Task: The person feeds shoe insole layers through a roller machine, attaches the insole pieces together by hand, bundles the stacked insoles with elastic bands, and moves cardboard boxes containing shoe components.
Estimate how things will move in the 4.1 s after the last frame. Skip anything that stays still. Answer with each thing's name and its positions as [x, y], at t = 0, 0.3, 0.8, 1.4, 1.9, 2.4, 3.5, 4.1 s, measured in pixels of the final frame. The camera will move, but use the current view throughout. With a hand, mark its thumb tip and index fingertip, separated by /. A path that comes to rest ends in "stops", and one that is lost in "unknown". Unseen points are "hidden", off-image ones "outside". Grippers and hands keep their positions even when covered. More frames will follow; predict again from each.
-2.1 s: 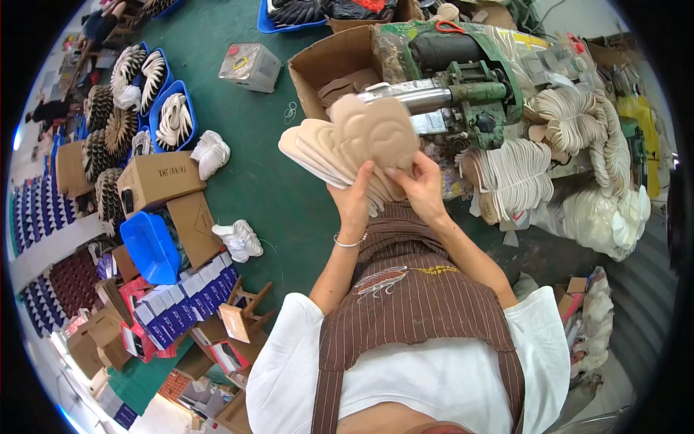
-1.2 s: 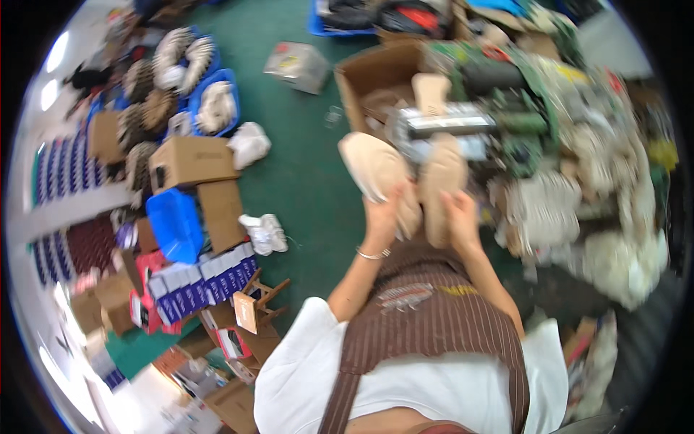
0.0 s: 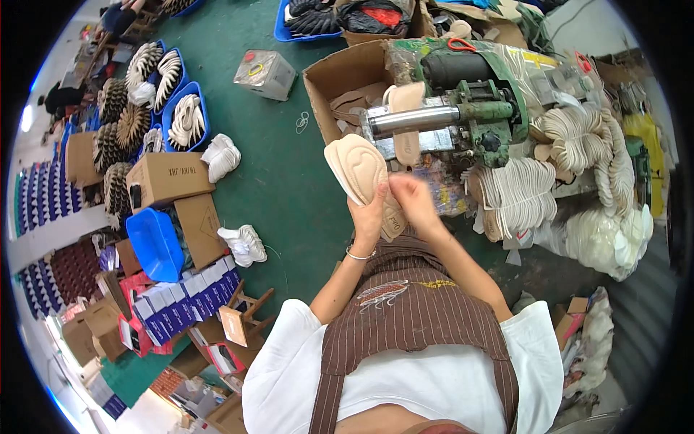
stack of beige insoles: hidden hidden hidden hidden [508, 196] [534, 191] [459, 189] [332, 192]
left hand: [376, 181]/[369, 175] [354, 180]/[371, 175] [362, 177]/[377, 168] [393, 194]/[387, 180] [499, 216]/[492, 198] [529, 211]/[517, 179] [482, 213]/[462, 181] [321, 186]/[324, 170]
right hand: [392, 182]/[388, 185] [425, 159]/[421, 158] [417, 164]/[417, 164] [444, 206]/[466, 189] [509, 214]/[520, 199] [541, 205]/[541, 188] [484, 209]/[482, 196] [428, 188]/[429, 184]

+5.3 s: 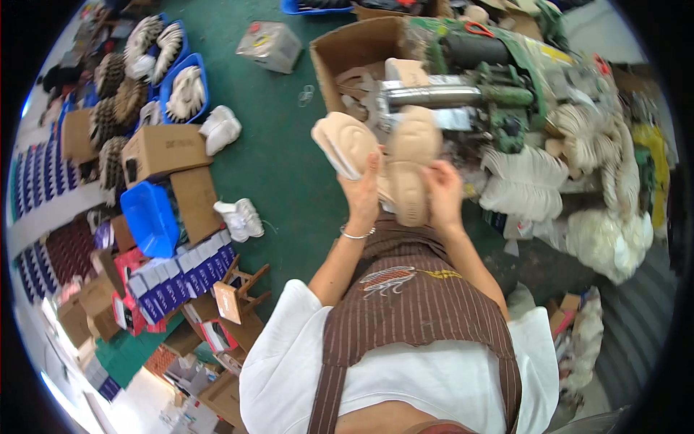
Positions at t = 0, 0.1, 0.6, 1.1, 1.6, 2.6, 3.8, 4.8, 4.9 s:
stack of beige insoles: [351, 152] [365, 152] [398, 148] [386, 150] [377, 152] [366, 154] hidden hidden hidden
tied bundle of white insoles: [523, 183] [523, 183] [523, 183] [523, 183] [523, 183] [523, 183] [511, 181] [504, 185] [499, 184]
left hand: [377, 151]/[369, 141] [380, 149]/[380, 141] [413, 157]/[386, 139] [395, 147]/[390, 138] [378, 148]/[388, 143] [357, 138]/[367, 127] [488, 208]/[474, 184] [504, 198]/[514, 178] [504, 195]/[512, 176]
right hand: [423, 169]/[423, 168] [447, 156]/[447, 155] [418, 180]/[421, 167] [419, 167]/[416, 164] [400, 174]/[399, 162] [415, 172]/[418, 170] [546, 201]/[562, 204] [525, 186]/[548, 169] [517, 183]/[542, 156]

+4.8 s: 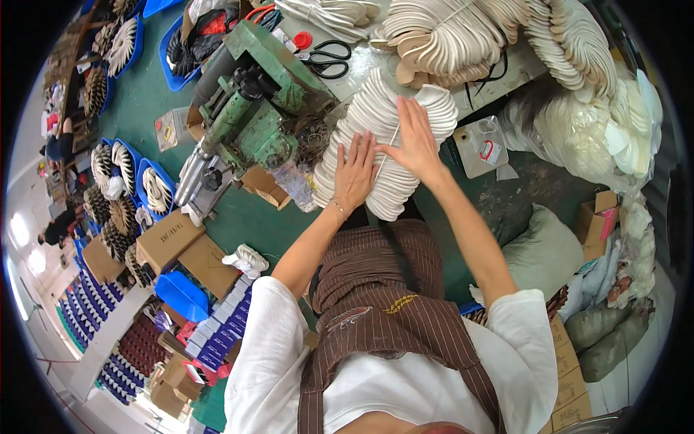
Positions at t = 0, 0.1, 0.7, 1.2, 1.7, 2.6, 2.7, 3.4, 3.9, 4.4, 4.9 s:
thick stack of beige insoles: hidden hidden [381, 100] [459, 69] [216, 221] [193, 235] [194, 233] [188, 250] [194, 248] [193, 239] [193, 235]
tied bundle of white insoles: [385, 144] [383, 144] [367, 170] [372, 150] [407, 138] stops
small bunch of beige insoles: hidden hidden hidden hidden hidden [212, 208] [219, 208] [232, 214] [245, 185] hidden hidden
left hand: [376, 167]/[372, 139] [376, 164]/[370, 138] [382, 167]/[387, 151] [373, 142]/[372, 123] [259, 278]/[210, 210] [198, 250]/[192, 238] [194, 251]/[195, 235] [174, 266]/[181, 235] [179, 264]/[191, 233] [194, 257]/[185, 234] [204, 244]/[189, 230]
right hand: [387, 142]/[402, 101] [385, 139]/[393, 86] [384, 129]/[402, 74] [502, 93]/[465, 52] [237, 275]/[241, 194] [220, 235]/[220, 215] [226, 234]/[225, 213] [238, 222]/[237, 214] [247, 205]/[257, 200] [197, 246]/[204, 235] [202, 243]/[201, 227]

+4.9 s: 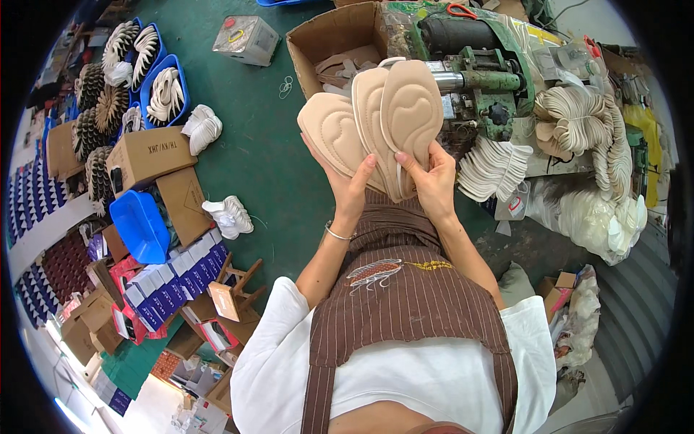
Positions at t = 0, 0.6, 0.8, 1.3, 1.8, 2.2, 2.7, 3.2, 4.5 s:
thick stack of beige insoles: [342, 139] [307, 146] [314, 148] [331, 153] [346, 148] [356, 149] [334, 143] [311, 154] [334, 150]
small bunch of beige insoles: [403, 122] [420, 122] [427, 153] [430, 142] hidden hidden hidden hidden hidden
small bunch of beige insoles: hidden hidden hidden hidden hidden hidden [403, 137] [416, 160] hidden
left hand: [371, 157]/[321, 131] [288, 149]/[288, 132] unknown
right hand: [398, 155]/[402, 137] [429, 143]/[424, 136] [432, 172]/[433, 163] [429, 156]/[431, 151] [389, 136]/[385, 129] [378, 178]/[389, 135] [410, 166]/[414, 135] [426, 169]/[425, 164] [417, 155]/[412, 149]

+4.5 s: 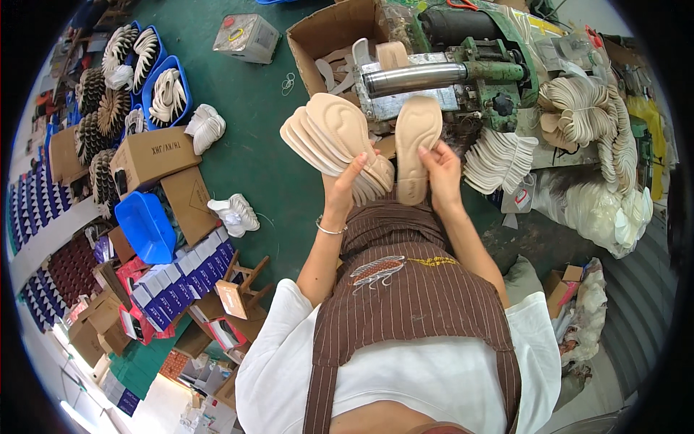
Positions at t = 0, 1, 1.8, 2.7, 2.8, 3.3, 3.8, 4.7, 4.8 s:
thick stack of beige insoles: [336, 144] [348, 153] [303, 182] [381, 238] [377, 242] [335, 223] [354, 148] [349, 158] [352, 157]
beige insole: hidden hidden [354, 111] [400, 120] [403, 120] [375, 150] [394, 50] hidden hidden
beige insole: hidden hidden hidden hidden hidden hidden hidden [393, 131] [389, 113]
left hand: [368, 158]/[356, 138] [373, 156]/[367, 139] [313, 177]/[309, 165] [378, 235]/[381, 233] [372, 238]/[377, 236] [344, 229]/[333, 217] [388, 159]/[364, 139] [348, 151]/[360, 142] [350, 149]/[363, 137]
right hand: [420, 148]/[415, 141] [421, 126]/[422, 115] [381, 193]/[378, 193] [393, 121]/[387, 116] [394, 130]/[390, 123] [387, 165]/[381, 156] [396, 173]/[396, 162] [436, 141]/[430, 139] [435, 159]/[433, 159]

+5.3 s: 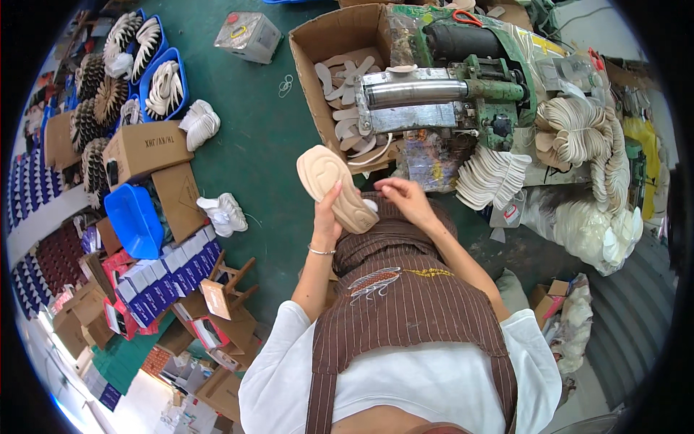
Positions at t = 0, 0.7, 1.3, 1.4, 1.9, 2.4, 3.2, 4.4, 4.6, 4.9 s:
thick stack of beige insoles: [335, 189] [378, 242] [372, 242] [356, 239] [343, 190] [339, 158] [347, 147] [351, 157] [367, 171] [406, 149]
beige insole: [372, 155] [392, 131] [370, 133] [346, 148] [418, 136] hidden hidden hidden hidden hidden
left hand: [336, 183]/[344, 179] [372, 240]/[377, 237] [366, 243]/[369, 239] [353, 239]/[353, 235] [359, 193]/[350, 177] [340, 152]/[344, 142] [350, 156]/[348, 141] [352, 150]/[352, 127] [352, 139]/[359, 136] [394, 125]/[377, 103]
right hand: [385, 189]/[377, 185] [398, 145]/[399, 138] [375, 143]/[373, 136] [344, 150]/[345, 142] [426, 134]/[418, 136] [421, 145]/[418, 148] [372, 179]/[373, 171] [376, 177]/[376, 179] [385, 192]/[394, 199] [414, 166]/[414, 176]

